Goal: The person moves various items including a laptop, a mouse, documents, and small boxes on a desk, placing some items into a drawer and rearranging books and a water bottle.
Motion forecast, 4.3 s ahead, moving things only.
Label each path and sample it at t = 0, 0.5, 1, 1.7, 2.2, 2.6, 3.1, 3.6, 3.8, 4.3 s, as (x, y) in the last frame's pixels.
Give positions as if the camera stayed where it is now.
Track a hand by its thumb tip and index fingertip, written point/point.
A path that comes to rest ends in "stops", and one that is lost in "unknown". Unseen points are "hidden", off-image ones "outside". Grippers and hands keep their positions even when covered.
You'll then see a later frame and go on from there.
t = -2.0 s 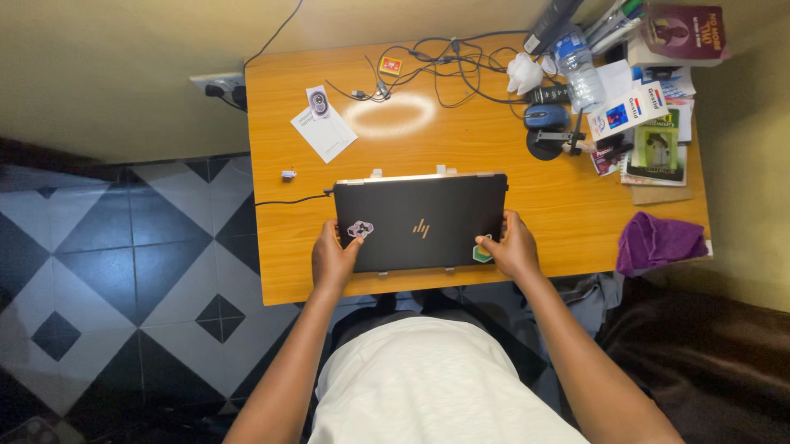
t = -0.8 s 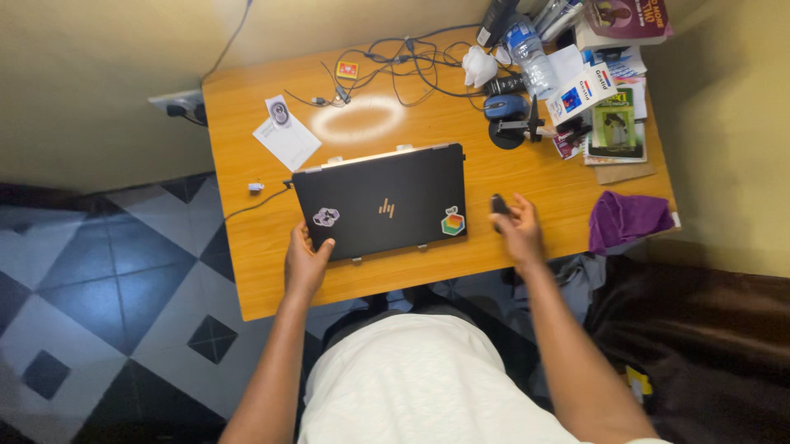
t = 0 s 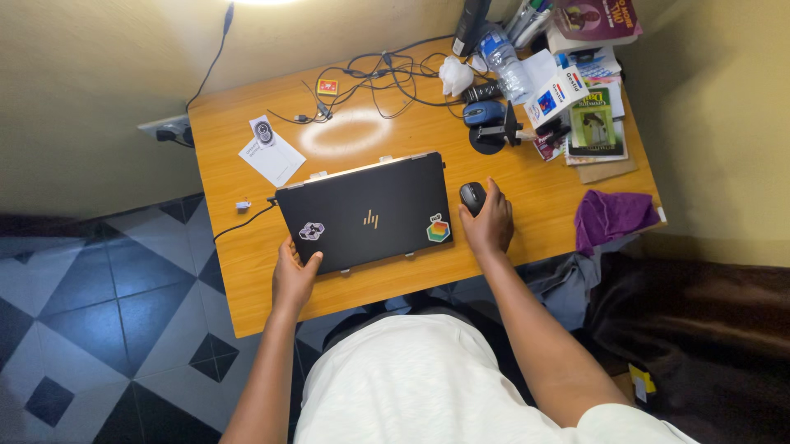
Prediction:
black phone stand: (497, 133) (497, 133) (510, 143) (321, 227) (277, 247) (268, 249) (265, 243) (265, 247) (263, 247) (258, 247)
left hand: (320, 252)/(294, 232) (317, 257)/(288, 239) (299, 259)/(264, 245) (296, 260)/(295, 236) (251, 285)/(241, 257) (251, 282)/(238, 258) (259, 273)/(239, 258) (264, 274)/(242, 259) (266, 274)/(245, 257) (266, 271)/(248, 256)
right hand: (461, 208)/(491, 177) (487, 148)/(527, 106) (508, 135)/(524, 119) (284, 254)/(302, 223) (252, 280)/(237, 251) (240, 271)/(224, 248) (245, 260)/(228, 240) (249, 256)/(224, 244) (248, 255)/(223, 240) (247, 258)/(218, 233)

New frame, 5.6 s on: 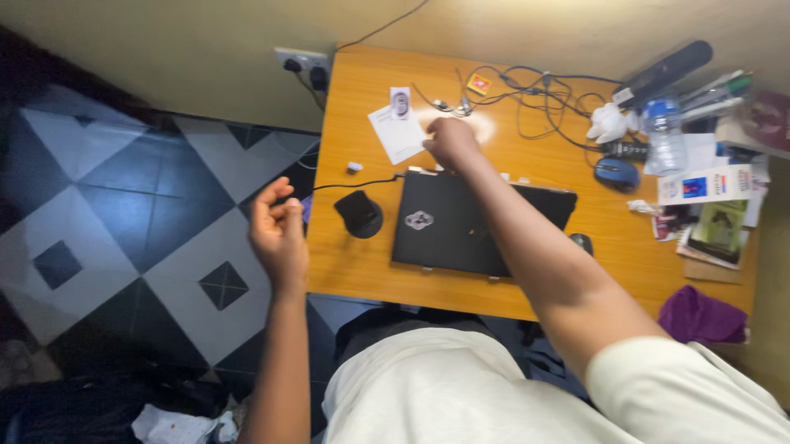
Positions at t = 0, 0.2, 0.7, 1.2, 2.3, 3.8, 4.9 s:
white instruction booklet: (399, 134) (389, 133) (409, 138) (433, 108) (566, 321) (669, 386) (632, 404)
left hand: (295, 201)/(285, 181) (305, 193)/(300, 175) (330, 190)/(328, 173) (368, 171)/(369, 151) (507, 285)/(497, 254) (639, 375)/(626, 368) (594, 388)/(588, 374)
right hand: (425, 143)/(431, 131) (397, 146)/(429, 114) (417, 158)/(430, 137) (441, 129)/(440, 111) (557, 333)/(543, 310) (586, 317)/(586, 317) (623, 395)/(624, 392)

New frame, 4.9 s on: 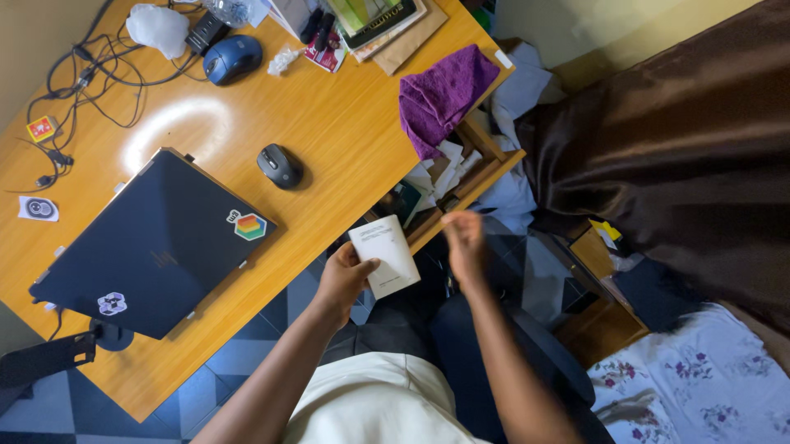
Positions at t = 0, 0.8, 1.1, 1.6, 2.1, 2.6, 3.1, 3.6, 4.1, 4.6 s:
white instruction booklet: (384, 257) (397, 202) (399, 209) hidden hidden hidden hidden hidden hidden hidden
wooden desk drawer: (459, 183) (459, 183) (459, 183) (439, 182) (420, 176) hidden hidden hidden hidden hidden
white Gestid medicine box: (290, 12) (290, 12) (290, 12) (290, 12) (290, 12) (290, 12) (290, 12) (290, 12) outside outside
left hand: (376, 259)/(375, 246) (366, 274)/(364, 264) (361, 268)/(358, 255) (352, 270)/(334, 233) (351, 273)/(339, 233) (346, 269)/(336, 233) (318, 247)/(325, 240) (254, 160)/(267, 153) (234, 136)/(246, 131) (260, 94)/(267, 90)
right hand: (446, 216)/(452, 210) (414, 201)/(416, 177) (438, 226)/(471, 219) (412, 218)/(424, 190) (400, 197)/(392, 177) (406, 194)/(407, 168) (379, 229)/(377, 216) (315, 149)/(316, 130) (238, 12)/outside outside

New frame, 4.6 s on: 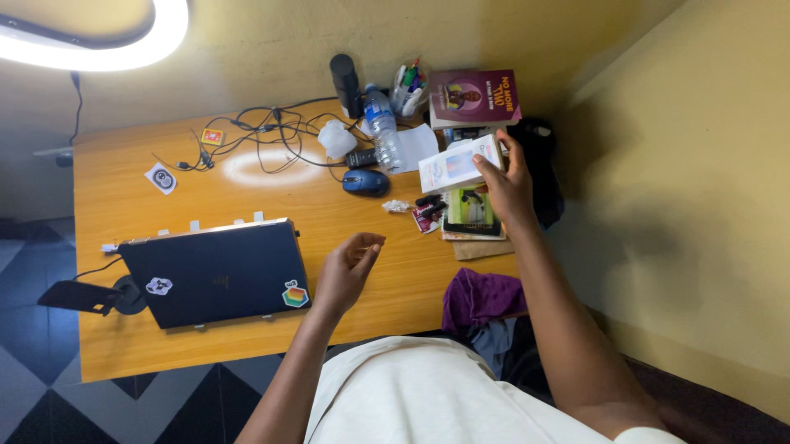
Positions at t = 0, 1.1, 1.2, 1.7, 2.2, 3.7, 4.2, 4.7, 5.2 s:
white Gestid medicine box: (459, 164) (375, 201) (367, 202) (383, 221) (389, 283) stops
pair of black clip-on microphones: (430, 203) hidden hidden hidden hidden (434, 212) (396, 221) (387, 236) (353, 237)
left hand: (380, 247)/(383, 240) (391, 221)/(379, 186) (384, 219)/(373, 187) (409, 243)/(374, 215) (389, 301)/(379, 268) (385, 256)/(384, 242) (396, 234)/(394, 225) (382, 244)/(385, 237) (313, 266)/(323, 254)
right hand: (474, 155)/(499, 128) (437, 187)/(433, 174) (443, 189)/(439, 177) (387, 261)/(402, 219) (395, 297)/(388, 267) (445, 218)/(437, 227) (412, 239)/(407, 234) (394, 255)/(391, 243) (373, 241)/(361, 233)

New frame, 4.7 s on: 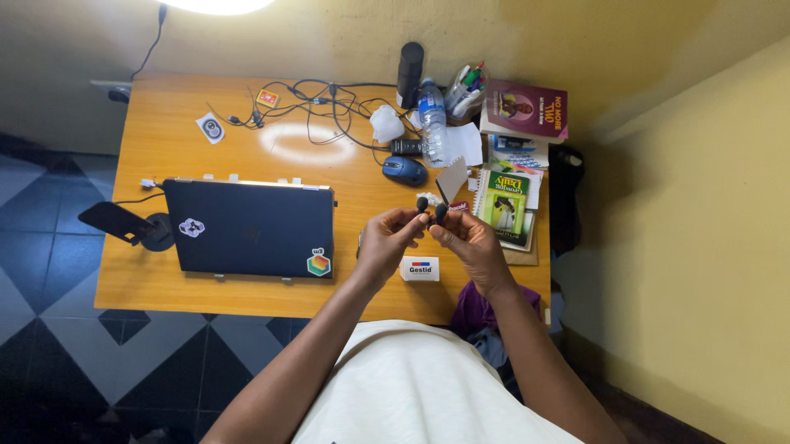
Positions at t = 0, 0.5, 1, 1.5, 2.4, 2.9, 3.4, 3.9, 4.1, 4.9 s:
pair of black clip-on microphones: (432, 211) (403, 203) (360, 174) (343, 189) (351, 203) (349, 197) stops
small black plug-in receiver: (235, 120) (235, 120) (235, 120) (235, 120) (235, 120) (235, 120) hidden hidden hidden (216, 88)
left hand: (424, 219)/(425, 215) (357, 224)/(366, 216) (323, 250)/(330, 244) (292, 234)/(302, 229) (279, 235)/(289, 230) (277, 232)/(287, 227) (226, 104)/(228, 104) (266, 121)/(255, 109) (263, 110)/(257, 104) (216, 89)/(211, 82)
right hand: (435, 230)/(432, 220) (420, 212)/(409, 203) (370, 187)/(374, 178) (347, 203)/(355, 192) (355, 196)/(366, 194) (357, 202)/(361, 191) (350, 173)/(360, 158) (347, 177)/(357, 165) (355, 179)/(365, 168) (358, 184)/(366, 175)

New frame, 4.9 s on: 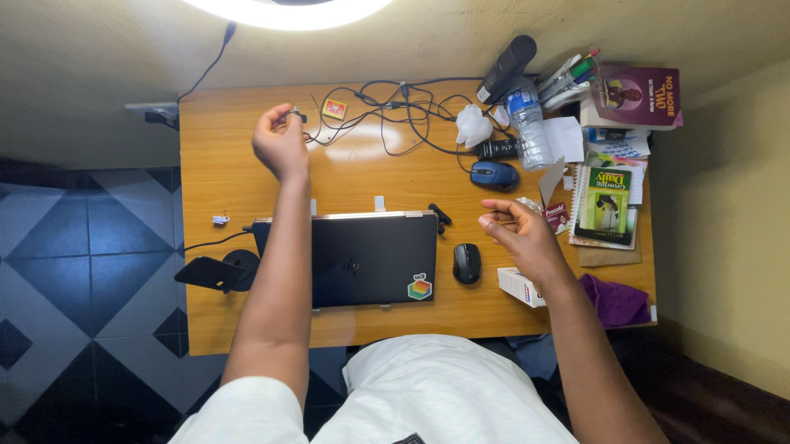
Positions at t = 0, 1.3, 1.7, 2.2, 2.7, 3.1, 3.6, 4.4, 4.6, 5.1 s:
small black plug-in receiver: (300, 117) (474, 221) (486, 238) (480, 237) (478, 236) (476, 240) (471, 241) (477, 224) (478, 206) (453, 206)
left hand: (295, 116)/(288, 108) (470, 231)/(467, 220) (475, 238)/(475, 239) (471, 237)/(468, 236) (473, 246)/(466, 247) (466, 246)/(465, 250) (464, 245)/(459, 236) (452, 233)/(449, 231) (428, 221)/(421, 217) (437, 223)/(429, 208)
right hand: (485, 221)/(484, 206) (480, 235)/(473, 214) (493, 226)/(476, 221) (487, 234)/(471, 226) (489, 234)/(477, 232) (488, 233)/(478, 231) (484, 244)/(469, 237) (476, 234)/(468, 232) (480, 211)/(478, 207) (458, 211)/(457, 203)

